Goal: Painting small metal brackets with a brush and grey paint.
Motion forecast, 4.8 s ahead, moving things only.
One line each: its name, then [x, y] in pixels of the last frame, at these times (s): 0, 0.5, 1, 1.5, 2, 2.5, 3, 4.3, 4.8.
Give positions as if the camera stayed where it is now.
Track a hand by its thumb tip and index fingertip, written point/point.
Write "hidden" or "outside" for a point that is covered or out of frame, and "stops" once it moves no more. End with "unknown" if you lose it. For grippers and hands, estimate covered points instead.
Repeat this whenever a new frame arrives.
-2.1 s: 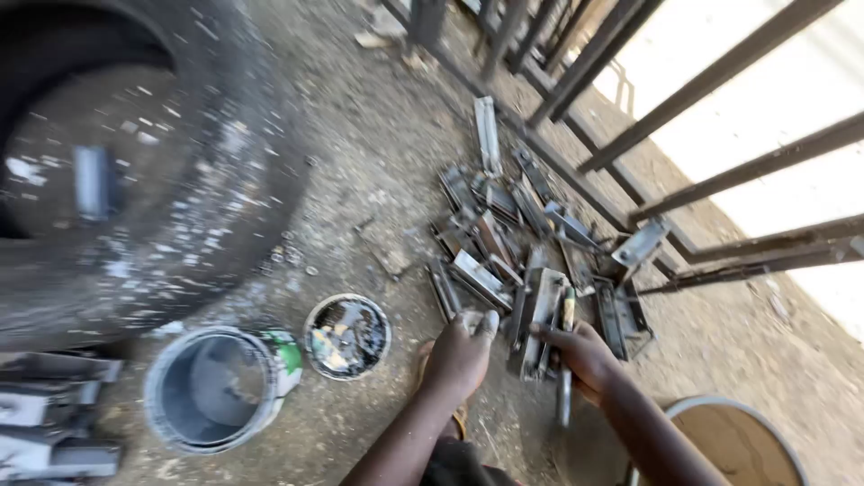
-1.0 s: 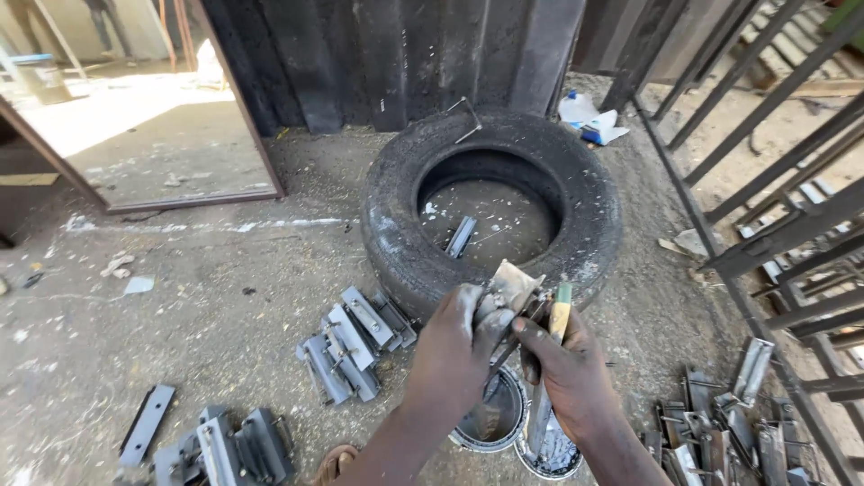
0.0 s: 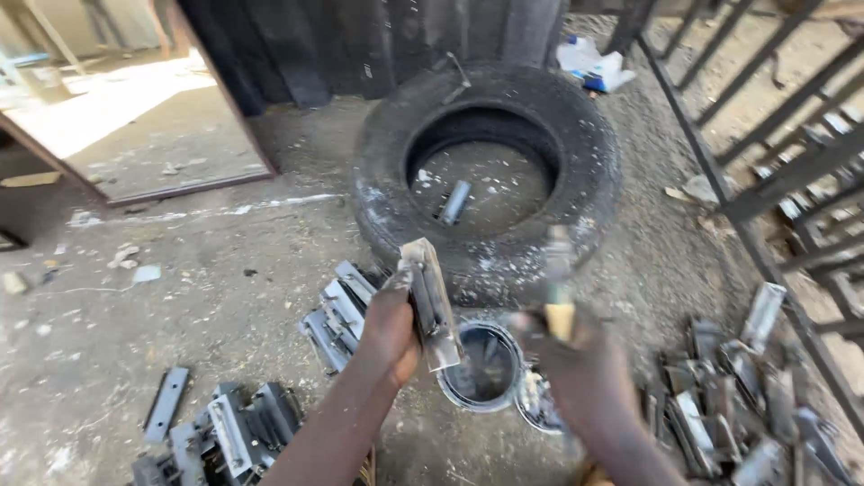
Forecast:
paintbrush with yellow and green handle: [564, 358] [523, 340] [523, 358] [535, 346] [548, 345] [529, 357] [524, 364] [566, 365] [517, 360]
metal angle bracket with holes: [432, 305] [484, 299] [481, 308] [485, 291] [501, 293] [495, 291] [483, 294] [514, 299] [486, 285]
metal strip with two long bolts: [424, 300] [493, 299] [491, 302] [504, 278] [508, 309] [492, 298] [489, 303] [529, 324] [483, 321]
left hand: [411, 274]/[431, 277] [476, 293]/[486, 284] [472, 318]/[453, 286] [479, 295]/[483, 292] [491, 319]/[482, 274] [492, 284]/[492, 290] [475, 287]/[476, 295] [496, 311]/[486, 300] [468, 280]/[474, 284]
right hand: [514, 319]/[524, 327] [485, 346]/[496, 343] [474, 336]/[487, 352] [496, 307]/[499, 323] [523, 286]/[519, 310] [502, 303]/[500, 321] [490, 312]/[485, 315] [547, 300]/[534, 319] [487, 297]/[482, 313]

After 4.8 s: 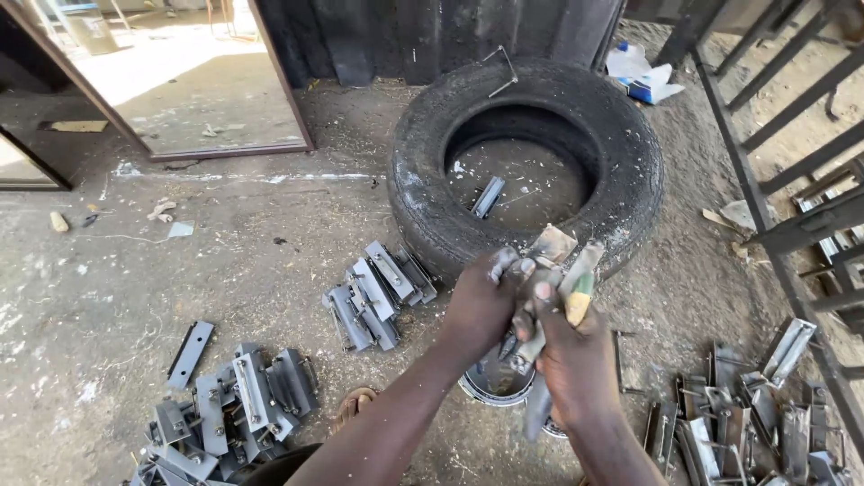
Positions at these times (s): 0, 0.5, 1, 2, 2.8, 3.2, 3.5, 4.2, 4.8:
paintbrush with yellow and green handle: [558, 351] [539, 353] [555, 352] [588, 349] [581, 351] [586, 358] [581, 346] [600, 369] [648, 365]
metal angle bracket with holes: [532, 277] [495, 321] [493, 319] [546, 265] [514, 268] [509, 273] [511, 272] [526, 359] [497, 288]
metal strip with two long bolts: [524, 311] [512, 345] [529, 341] [563, 306] [572, 319] [570, 323] [560, 317] [565, 333] [607, 334]
left hand: [512, 270]/[516, 275] [513, 271]/[510, 280] [476, 261]/[482, 269] [536, 269]/[532, 268] [516, 261]/[522, 263] [525, 245]/[507, 234] [507, 264]/[487, 229] [534, 280]/[547, 299] [500, 262]/[509, 271]
right hand: [535, 287]/[528, 303] [500, 310]/[493, 336] [521, 314]/[513, 339] [569, 291]/[557, 307] [586, 287]/[578, 290] [582, 293]/[570, 308] [547, 298]/[554, 322] [554, 350]/[568, 369] [615, 312]/[592, 277]

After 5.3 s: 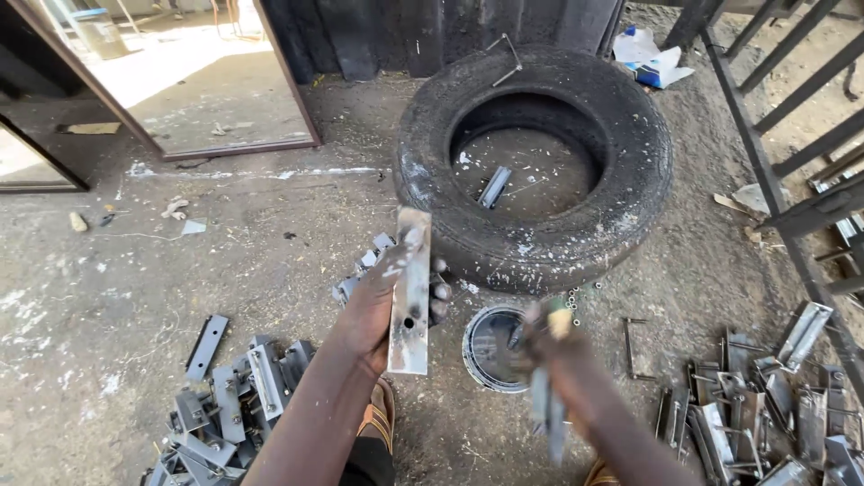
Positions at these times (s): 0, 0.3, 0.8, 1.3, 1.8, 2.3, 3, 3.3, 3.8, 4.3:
paintbrush with yellow and green handle: [556, 371] [476, 442] [484, 429] [526, 337] [501, 331] [503, 325] [512, 335] [513, 336] [513, 332] [522, 331]
metal angle bracket with holes: [410, 292] [445, 289] [446, 261] [456, 252] [436, 250] [427, 247] [450, 231] [452, 271] [430, 240] [445, 227]
metal strip with two long bolts: [539, 385] [488, 469] [462, 461] stops
left hand: [409, 243]/[436, 246] [428, 259]/[455, 256] [438, 227]/[450, 231] [452, 237]/[457, 230] [428, 230]/[437, 224] [418, 228]/[429, 221] [449, 272]/[457, 243] [435, 272]/[434, 285] [429, 229]/[438, 247] [412, 215]/[420, 237]
right hand: [528, 324]/[516, 339] [446, 419]/[450, 417] [466, 398]/[475, 426] [516, 338]/[522, 331] [492, 337]/[500, 333] [499, 329]/[503, 322] [506, 337]/[507, 331] [511, 334]/[511, 331] [513, 331]/[513, 329] [519, 330]/[522, 327]

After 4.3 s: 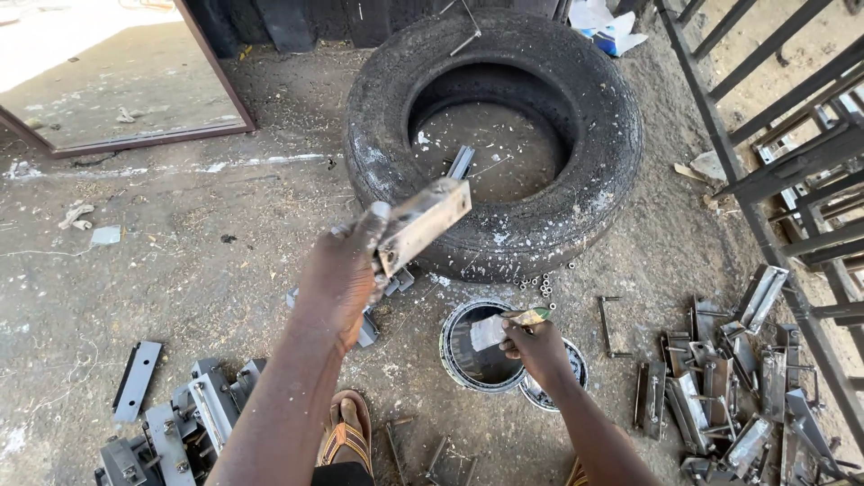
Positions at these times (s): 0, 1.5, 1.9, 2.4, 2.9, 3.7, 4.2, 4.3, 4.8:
paintbrush with yellow and green handle: [508, 325] [569, 286] [585, 250] [580, 253] [579, 270] [686, 232] [577, 266] [576, 259] [666, 231]
metal angle bracket with holes: [423, 227] [449, 207] [499, 254] [513, 261] [504, 258] [513, 256] [516, 255] [512, 252] [522, 258]
left hand: [381, 216]/[392, 240] [411, 235]/[412, 228] [456, 256]/[458, 250] [478, 247]/[477, 246] [450, 250]/[459, 256] [452, 242]/[452, 244] [473, 262]/[481, 271] [463, 261]/[475, 271] [473, 267]/[480, 282]
right hand: [505, 325]/[505, 321] [576, 283]/[564, 278] [601, 254]/[592, 240] [590, 252]/[577, 239] [561, 284]/[569, 264] [674, 226]/[669, 216] [565, 274]/[573, 253] [563, 269]/[556, 246] [666, 232]/[650, 203]

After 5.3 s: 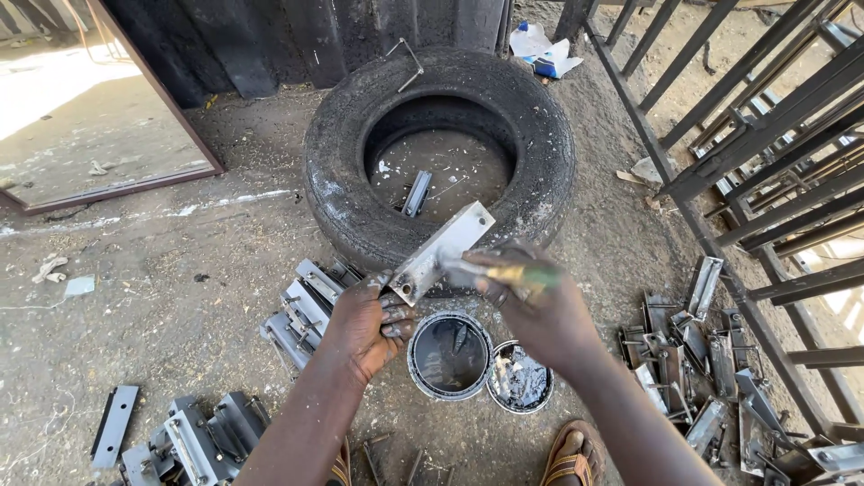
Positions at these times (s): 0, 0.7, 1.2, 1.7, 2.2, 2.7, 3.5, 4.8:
paintbrush with yellow and green handle: [497, 271] [599, 219] [589, 218] [523, 252] [555, 229] [515, 265] [530, 241] [508, 259]
metal angle bracket with holes: [441, 252] [473, 269] [463, 264] [457, 249] [450, 231] [441, 211] [436, 215] [449, 216]
left hand: [395, 280]/[385, 297] [425, 280]/[407, 297] [414, 286]/[394, 300] [418, 275]/[427, 288] [410, 266]/[417, 268] [402, 258]/[410, 257] [405, 257]/[410, 258] [415, 250]/[420, 251]
right hand: [483, 284]/[470, 275] [600, 209]/[587, 209] [580, 219]/[580, 198] [515, 257]/[512, 240] [545, 233]/[539, 214] [516, 272]/[504, 249] [531, 250]/[522, 225] [512, 260]/[498, 243]

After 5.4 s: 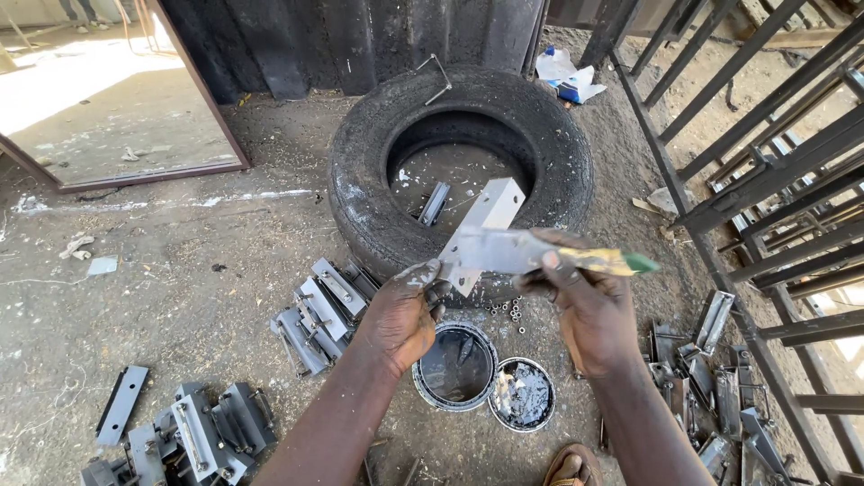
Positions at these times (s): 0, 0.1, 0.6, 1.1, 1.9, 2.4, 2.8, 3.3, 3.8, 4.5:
paintbrush with yellow and green handle: [551, 255] [529, 278] [623, 242] [586, 261] [556, 272] [628, 267] [496, 306] [492, 313] [464, 336] [513, 320]
metal angle bracket with holes: [481, 235] [477, 229] [514, 262] [511, 286] [493, 274] [490, 283] [468, 316] [469, 320] [458, 305] [404, 252]
left hand: [435, 266]/[440, 268] [435, 260]/[439, 262] [459, 280]/[466, 283] [454, 307]/[457, 299] [443, 294]/[453, 297] [427, 289]/[434, 287] [448, 319]/[443, 328] [462, 319]/[455, 307] [461, 313]/[458, 337] [398, 273]/[389, 282]
right hand: [553, 257]/[541, 237] [532, 286]/[515, 271] [607, 242]/[616, 223] [580, 261]/[571, 255] [559, 277]/[548, 262] [621, 256]/[614, 266] [496, 330]/[496, 321] [498, 327]/[493, 308] [475, 348]/[474, 326] [505, 300]/[507, 308]

